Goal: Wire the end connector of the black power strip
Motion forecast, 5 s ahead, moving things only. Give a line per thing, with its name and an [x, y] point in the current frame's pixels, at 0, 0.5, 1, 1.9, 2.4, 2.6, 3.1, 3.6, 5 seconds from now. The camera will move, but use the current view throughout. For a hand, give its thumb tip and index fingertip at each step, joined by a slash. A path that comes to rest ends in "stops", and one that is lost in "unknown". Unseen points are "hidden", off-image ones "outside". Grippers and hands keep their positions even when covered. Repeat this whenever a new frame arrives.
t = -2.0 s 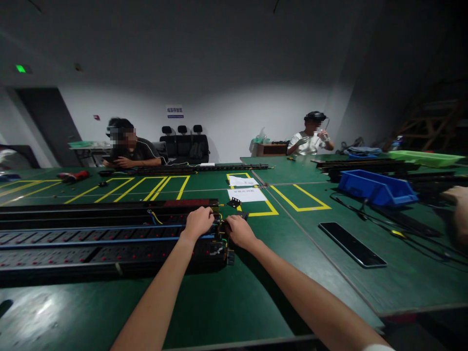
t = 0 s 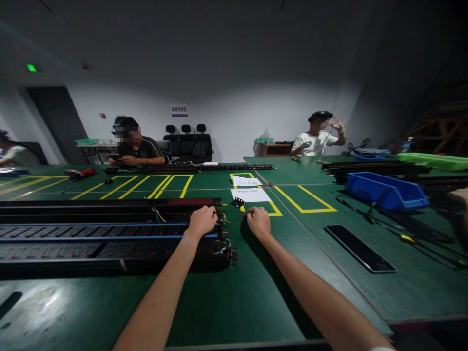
small black end connector with yellow part: [245, 215] [243, 213] [243, 214] [239, 217] [234, 221] [234, 221] [231, 222] [227, 223] [227, 221]
left hand: [215, 214]/[215, 213] [215, 214]/[215, 213] [219, 209]/[220, 210] [228, 218]/[223, 226] [227, 219]/[224, 225] [225, 217]/[225, 225] [224, 217]/[222, 225] [221, 214]/[221, 219] [216, 215]/[219, 215]
right hand: [251, 213]/[248, 211] [251, 214]/[246, 213] [246, 218]/[243, 220] [237, 223]/[232, 217] [237, 224]/[232, 221] [238, 225]/[232, 221] [233, 226]/[228, 217] [230, 228]/[224, 217] [230, 226]/[224, 215]

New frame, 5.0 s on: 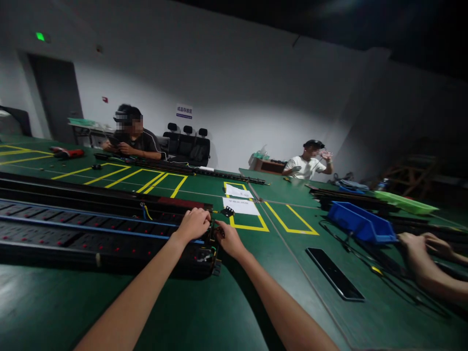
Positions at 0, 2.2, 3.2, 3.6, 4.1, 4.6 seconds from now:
left hand: [205, 221]/[208, 222] [202, 212]/[204, 212] [202, 211]/[203, 212] [201, 211]/[203, 213] [201, 211]/[203, 214] [201, 207]/[204, 210]

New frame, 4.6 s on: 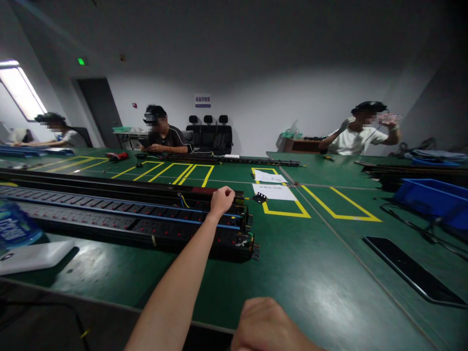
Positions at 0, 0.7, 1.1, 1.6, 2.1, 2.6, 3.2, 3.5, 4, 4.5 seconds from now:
small metal screw: hidden [152, 235] [151, 239] hidden hidden hidden hidden [147, 250] [145, 247] [148, 245]
left hand: [232, 193]/[235, 196] [156, 236]/[151, 229] [156, 241]/[151, 237] [155, 239]/[152, 241] [154, 239]/[152, 241] [152, 237]/[151, 243] [154, 242]/[152, 239] [156, 242]/[151, 241] [155, 242]/[152, 241] [159, 240]/[151, 242]
right hand: outside [286, 211]/[285, 221] [282, 215]/[281, 226] stops

